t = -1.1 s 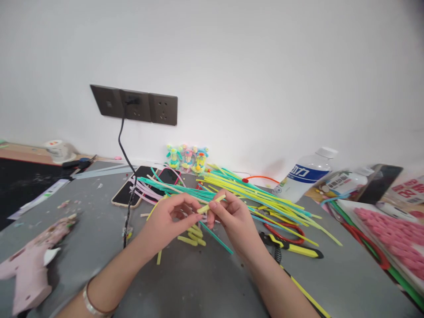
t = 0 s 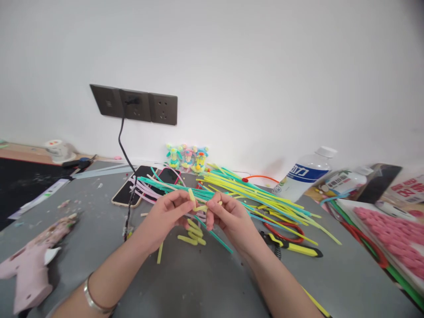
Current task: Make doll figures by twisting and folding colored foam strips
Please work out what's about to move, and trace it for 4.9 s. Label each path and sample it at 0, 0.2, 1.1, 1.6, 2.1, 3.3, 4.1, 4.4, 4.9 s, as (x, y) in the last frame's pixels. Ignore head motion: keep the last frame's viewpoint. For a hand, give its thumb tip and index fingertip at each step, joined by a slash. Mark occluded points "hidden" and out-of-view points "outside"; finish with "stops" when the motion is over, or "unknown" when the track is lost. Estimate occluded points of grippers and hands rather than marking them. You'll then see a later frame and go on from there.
pale yellow folded fuzzy strip: (200, 208) (197, 207) (198, 208) (199, 211) (201, 233) (204, 221) (206, 207) (202, 199) (200, 205)
left hand: (198, 200)/(195, 206) (196, 195)/(191, 201) (199, 200)/(191, 207) (204, 218)/(193, 221) (206, 256)/(196, 227) (204, 227)/(205, 230) (203, 215)/(204, 215) (201, 205)/(202, 211) (204, 211)/(201, 208)
right hand: (207, 199)/(213, 211) (205, 202)/(211, 215) (202, 207)/(207, 215) (207, 203)/(201, 206) (202, 230)/(198, 226) (206, 212)/(210, 219) (203, 204)/(209, 208) (203, 204)/(206, 210) (207, 199)/(211, 208)

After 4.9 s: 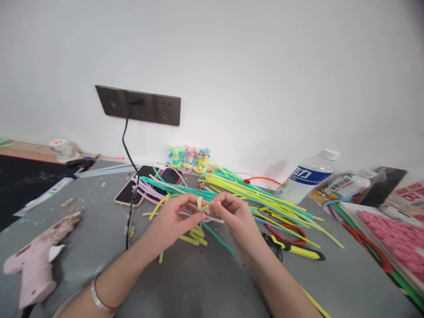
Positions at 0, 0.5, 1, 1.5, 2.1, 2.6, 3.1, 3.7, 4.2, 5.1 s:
left hand: (207, 211)/(204, 208) (198, 198)/(195, 202) (200, 206)/(199, 207) (200, 208)/(189, 206) (201, 223)/(196, 209) (200, 205)/(197, 200) (199, 208)/(201, 211) (200, 208)/(203, 210) (198, 207)/(198, 212) (204, 212)/(197, 209)
right hand: (209, 200)/(213, 209) (210, 199)/(211, 210) (209, 200)/(212, 209) (206, 202)/(208, 207) (199, 213)/(202, 219) (207, 205)/(209, 208) (206, 203)/(209, 209) (209, 200)/(212, 208) (209, 202)/(210, 208) (210, 204)/(211, 208)

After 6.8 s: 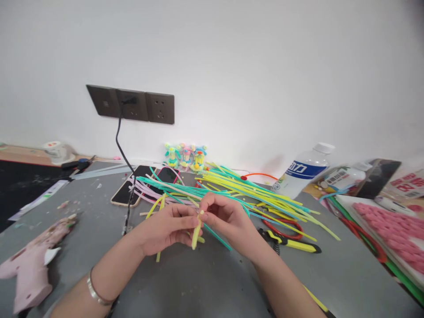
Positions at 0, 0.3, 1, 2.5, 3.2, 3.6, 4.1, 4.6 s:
pale yellow folded fuzzy strip: (197, 231) (195, 239) (194, 233) (195, 215) (192, 229) (194, 229) (198, 217) (197, 213)
left hand: (203, 220)/(199, 227) (202, 226)/(197, 230) (201, 220)/(197, 228) (199, 206)/(198, 213) (205, 216)/(201, 232) (204, 216)/(203, 231) (205, 217)/(207, 220) (203, 214)/(196, 210)
right hand: (200, 213)/(202, 216) (199, 219)/(201, 223) (198, 213)/(200, 218) (205, 204)/(199, 204) (200, 217)/(204, 219) (199, 217)/(204, 219) (198, 210)/(204, 214) (198, 211)/(201, 213)

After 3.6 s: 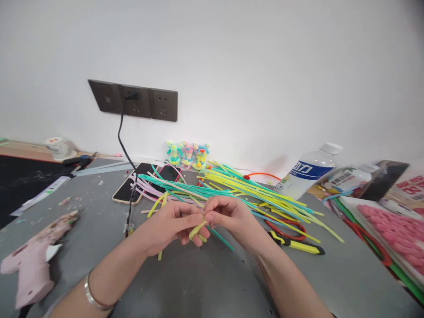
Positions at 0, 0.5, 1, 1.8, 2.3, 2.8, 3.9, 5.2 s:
pale yellow folded fuzzy strip: (197, 229) (202, 216) (200, 213) (199, 207) (197, 225) (189, 236) stops
pale yellow long fuzzy strip: (160, 255) (160, 255) (160, 255) (160, 255) (160, 255) (160, 255) (164, 232) (234, 194)
bright yellow curved fuzzy strip: (155, 204) (155, 204) (155, 204) (155, 204) (155, 204) (155, 204) (157, 223) (175, 229)
left hand: (208, 215)/(205, 230) (208, 216)/(210, 220) (206, 213)/(199, 209) (203, 210)/(200, 208) (196, 218)/(196, 223) (183, 193)/(186, 196) (179, 192)/(176, 191) (190, 212)/(183, 218)
right hand: (203, 216)/(207, 218) (201, 210)/(207, 213) (201, 210)/(203, 212) (205, 200)/(208, 206) (210, 197)/(208, 209) (203, 207)/(209, 219) (204, 203)/(205, 215) (221, 186)/(229, 199)

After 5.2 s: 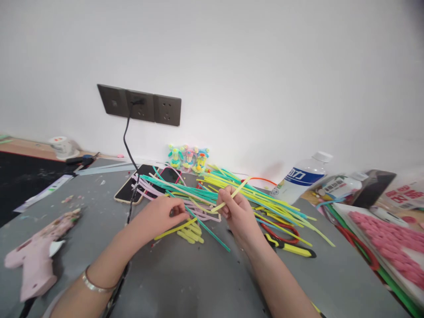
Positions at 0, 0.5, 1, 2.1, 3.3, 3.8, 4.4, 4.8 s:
pale yellow long fuzzy strip: (232, 195) (241, 192) (231, 193) (227, 194) (222, 197) (222, 197) (232, 208) (232, 209)
bright yellow curved fuzzy strip: (175, 229) (180, 204) (157, 201) stops
short yellow folded fuzzy piece: (194, 229) (194, 229) (194, 229) (200, 213) (199, 200) (202, 201) (204, 205) (200, 203)
left hand: (189, 213)/(183, 218) (176, 207)/(177, 209) (189, 228)/(192, 228) (196, 213)/(198, 214) (192, 202)/(193, 207) (193, 204)/(193, 213) (195, 210)/(196, 220) (191, 202)/(194, 204)
right hand: (220, 188)/(227, 201) (228, 184)/(229, 190) (219, 190)/(219, 192) (215, 193)/(215, 196) (206, 198)/(207, 200) (209, 199)/(211, 201) (209, 203)/(214, 208) (213, 203)/(214, 207)

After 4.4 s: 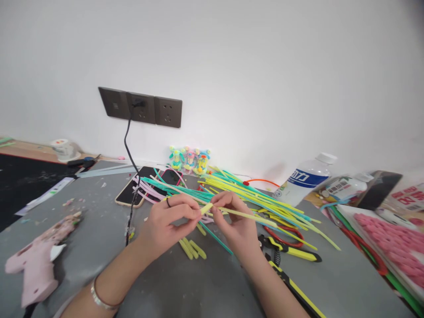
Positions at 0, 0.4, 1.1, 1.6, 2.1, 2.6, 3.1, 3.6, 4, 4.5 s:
pale yellow long fuzzy strip: (235, 213) (235, 213) (223, 215) (221, 219) (219, 224) (215, 224) (216, 209) (209, 215) stops
short yellow folded fuzzy piece: (206, 208) (202, 206) (196, 239) (196, 239) (196, 239) (196, 239) hidden hidden hidden hidden
left hand: (197, 214)/(198, 224) (192, 206)/(196, 208) (202, 214)/(200, 221) (202, 209)/(198, 220) (201, 206)/(194, 213) (196, 201)/(189, 206) (209, 230)/(202, 236) (210, 229)/(203, 235) (210, 227)/(197, 231) (207, 225)/(197, 232)
right hand: (212, 206)/(216, 212) (215, 206)/(216, 210) (204, 213)/(203, 219) (204, 215)/(206, 218) (201, 215)/(203, 223) (201, 219)/(198, 215) (207, 218)/(207, 223) (205, 219)/(205, 225) (205, 216)/(205, 221) (205, 214)/(204, 214)

